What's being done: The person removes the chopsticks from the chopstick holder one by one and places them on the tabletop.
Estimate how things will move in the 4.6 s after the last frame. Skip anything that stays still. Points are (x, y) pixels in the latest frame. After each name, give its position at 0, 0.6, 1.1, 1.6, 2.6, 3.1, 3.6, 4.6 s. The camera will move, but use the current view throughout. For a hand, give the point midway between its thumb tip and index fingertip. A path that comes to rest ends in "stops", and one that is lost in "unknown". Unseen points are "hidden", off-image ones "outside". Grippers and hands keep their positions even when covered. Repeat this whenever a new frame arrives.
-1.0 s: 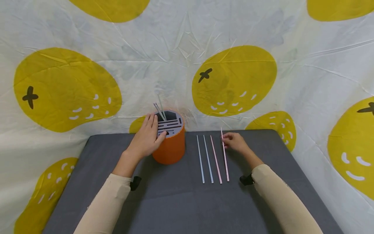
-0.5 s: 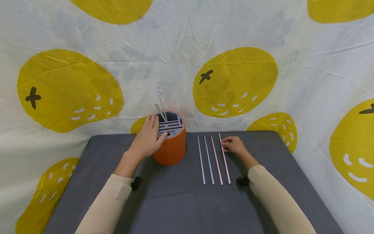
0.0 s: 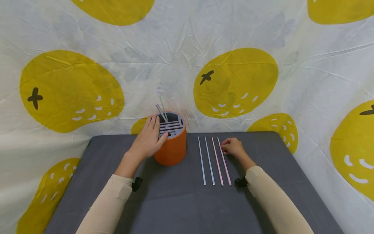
pale green chopstick: (163, 114) (163, 114) (163, 114) (163, 114) (162, 112) (167, 114) (174, 101) (220, 89)
right hand: (225, 146) (220, 139) (204, 122) (182, 113) (167, 118) (169, 112) (177, 95) (226, 81)

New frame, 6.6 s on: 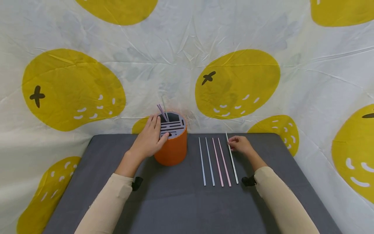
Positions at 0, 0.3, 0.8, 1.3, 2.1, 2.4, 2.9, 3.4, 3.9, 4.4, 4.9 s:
right hand: (233, 143) (233, 145) (233, 147) (232, 147) (223, 130) (212, 121) (193, 108) (175, 104) (167, 107) (168, 107) (173, 98)

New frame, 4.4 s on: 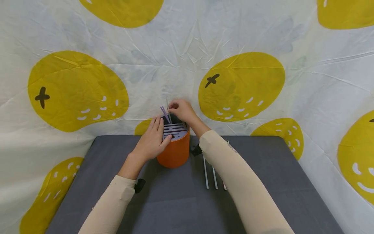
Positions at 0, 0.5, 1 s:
pale green chopstick: (169, 110) (173, 106) (184, 93)
right hand: (171, 109) (176, 100) (188, 84)

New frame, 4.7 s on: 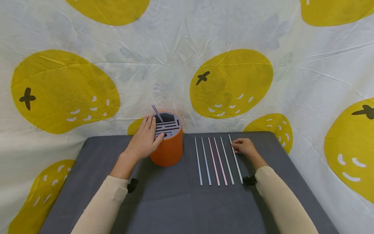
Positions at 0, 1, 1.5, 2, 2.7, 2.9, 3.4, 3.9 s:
purple chopstick: (158, 113) (158, 113) (158, 113) (158, 113) (158, 112) (157, 112) (159, 111) (168, 105)
right hand: (236, 145) (229, 135) (213, 124) (186, 113) (163, 116) (162, 117) (163, 115) (170, 103)

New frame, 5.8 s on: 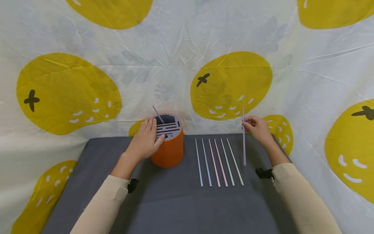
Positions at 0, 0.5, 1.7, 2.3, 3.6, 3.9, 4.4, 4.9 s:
purple chopstick: hidden (246, 152) (243, 160) (243, 161) hidden (236, 146) stops

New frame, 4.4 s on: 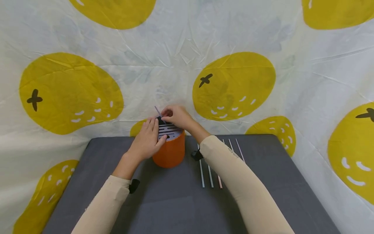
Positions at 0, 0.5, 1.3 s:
purple chopstick: (160, 114) (161, 113) (179, 101)
right hand: (164, 117) (164, 116) (181, 95)

